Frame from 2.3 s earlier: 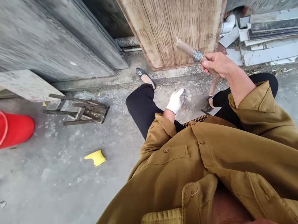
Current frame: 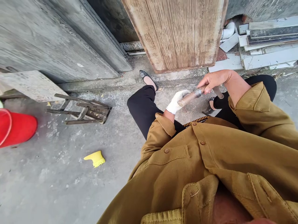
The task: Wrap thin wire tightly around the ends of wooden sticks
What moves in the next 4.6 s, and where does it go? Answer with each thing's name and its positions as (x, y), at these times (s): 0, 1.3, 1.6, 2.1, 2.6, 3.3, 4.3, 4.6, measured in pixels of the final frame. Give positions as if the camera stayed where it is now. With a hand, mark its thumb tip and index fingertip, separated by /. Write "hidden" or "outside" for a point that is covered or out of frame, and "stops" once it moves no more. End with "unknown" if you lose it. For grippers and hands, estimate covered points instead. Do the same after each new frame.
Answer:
wooden stick wound with wire: (198, 93) hidden (197, 64) (196, 103) (196, 71) (194, 81) (200, 57) (195, 74)
small grey coil of thin wire: hidden (183, 92) (190, 96) (181, 92) (187, 96) (179, 95) (184, 95) (189, 100)
thin reddish-brown stick: hidden hidden (185, 104) (182, 102) (183, 107) (179, 106) hidden hidden
left hand: (191, 95)/(190, 97) (185, 91)/(186, 94) (192, 95)/(192, 98) (184, 91)/(184, 94) (190, 94)/(189, 98) (183, 91)/(182, 95) (186, 93)/(186, 97) (192, 100)/(191, 103)

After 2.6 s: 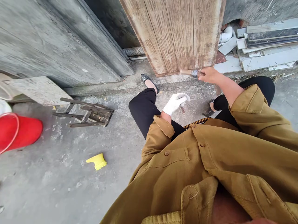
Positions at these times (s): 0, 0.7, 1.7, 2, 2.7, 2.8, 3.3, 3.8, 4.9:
wooden stick wound with wire: (196, 73) (193, 83) (198, 60) (195, 76) (195, 66) (198, 64) (196, 104) (193, 75) (196, 94)
small grey coil of thin wire: (187, 98) (179, 97) (184, 97) (189, 102) (186, 98) (188, 100) (180, 95) (188, 100) (186, 98)
thin reddish-brown stick: (183, 109) (179, 108) hidden hidden (179, 114) (181, 112) (180, 109) (182, 113) (180, 114)
left hand: (189, 96)/(189, 100) (183, 93)/(182, 97) (186, 95)/(186, 99) (192, 101)/(191, 105) (189, 97)/(187, 101) (190, 99)/(189, 102) (182, 94)/(182, 97) (190, 98)/(189, 103) (188, 96)/(187, 101)
right hand: (198, 79)/(200, 79) (196, 89)/(198, 89) (195, 68)/(199, 72) (197, 82)/(199, 81) (193, 74)/(197, 76) (195, 70)/(199, 73) (203, 105)/(202, 104) (195, 81)/(197, 78) (201, 96)/(202, 95)

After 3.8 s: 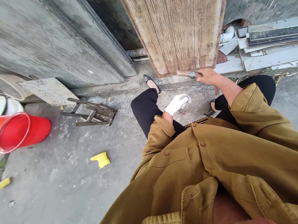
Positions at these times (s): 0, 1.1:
wooden stick wound with wire: (193, 75) (196, 94)
right hand: (195, 80)/(197, 78) (201, 95)/(202, 94)

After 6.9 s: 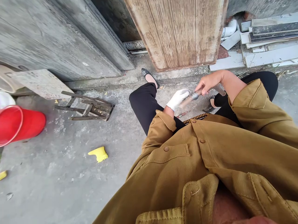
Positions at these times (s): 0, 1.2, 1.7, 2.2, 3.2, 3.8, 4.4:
wooden stick wound with wire: (195, 96) (196, 68) (196, 98) (193, 73) hidden (195, 45) (194, 44)
small grey coil of thin wire: hidden (190, 97) (189, 95) (189, 93) (178, 67) (184, 68) (181, 58)
thin reddish-brown stick: hidden (182, 115) (182, 115) (182, 115) (174, 105) (169, 98) (172, 98)
right hand: (201, 96)/(200, 96) (197, 72)/(198, 72) (204, 97)/(202, 98) (200, 77)/(199, 74) unknown

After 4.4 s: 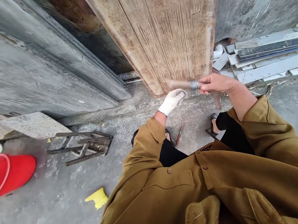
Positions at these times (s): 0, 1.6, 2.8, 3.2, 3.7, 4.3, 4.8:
wooden stick wound with wire: (195, 85) (200, 109) (197, 86) (198, 91) (198, 98) (202, 110) (199, 92)
small grey coil of thin wire: (183, 95) (189, 102) (185, 99) (191, 104) stops
thin reddish-brown stick: (179, 136) (186, 136) (190, 137) (192, 137) (193, 137) (197, 134) (196, 132)
left hand: (187, 95)/(186, 98) (192, 103)/(190, 104) (191, 97)/(188, 101) (196, 105)/(193, 108) (194, 99)/(191, 103) (194, 107)/(191, 108) (196, 100)/(194, 105)
right hand: (197, 92)/(200, 94) (202, 105)/(203, 102) (199, 93)/(204, 92) (203, 95)/(204, 94) (201, 100)/(206, 101) (208, 110)/(208, 110) (201, 96)/(204, 98)

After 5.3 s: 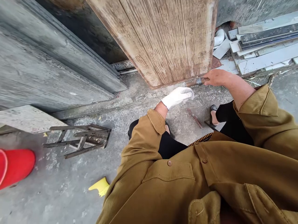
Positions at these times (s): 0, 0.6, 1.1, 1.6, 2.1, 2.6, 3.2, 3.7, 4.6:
wooden stick wound with wire: (199, 81) (203, 54) (199, 89) (201, 63) (201, 98) (206, 50) (201, 103) (199, 69) (198, 66)
small grey coil of thin wire: (190, 95) (190, 93) (191, 97) (187, 90) (188, 96) (187, 93) (184, 92) (189, 96) (188, 93)
thin reddish-brown stick: (195, 119) (195, 118) (196, 118) (196, 118) (198, 118) (199, 117) (192, 114) (195, 107) (194, 105)
left hand: (194, 95)/(192, 99) (194, 93)/(192, 97) (193, 98)/(192, 101) (192, 88)/(190, 93) (192, 97)/(189, 100) (192, 91)/(190, 96) (188, 92)/(186, 96) (194, 97)/(190, 101) (194, 92)/(189, 97)
right hand: (204, 85)/(205, 83) (203, 63)/(209, 67) (204, 90)/(205, 89) (205, 73)/(205, 75) (206, 99)/(207, 98) (206, 61)/(209, 64) (208, 103)/(208, 102) (203, 75)/(206, 76) (202, 72)/(206, 74)

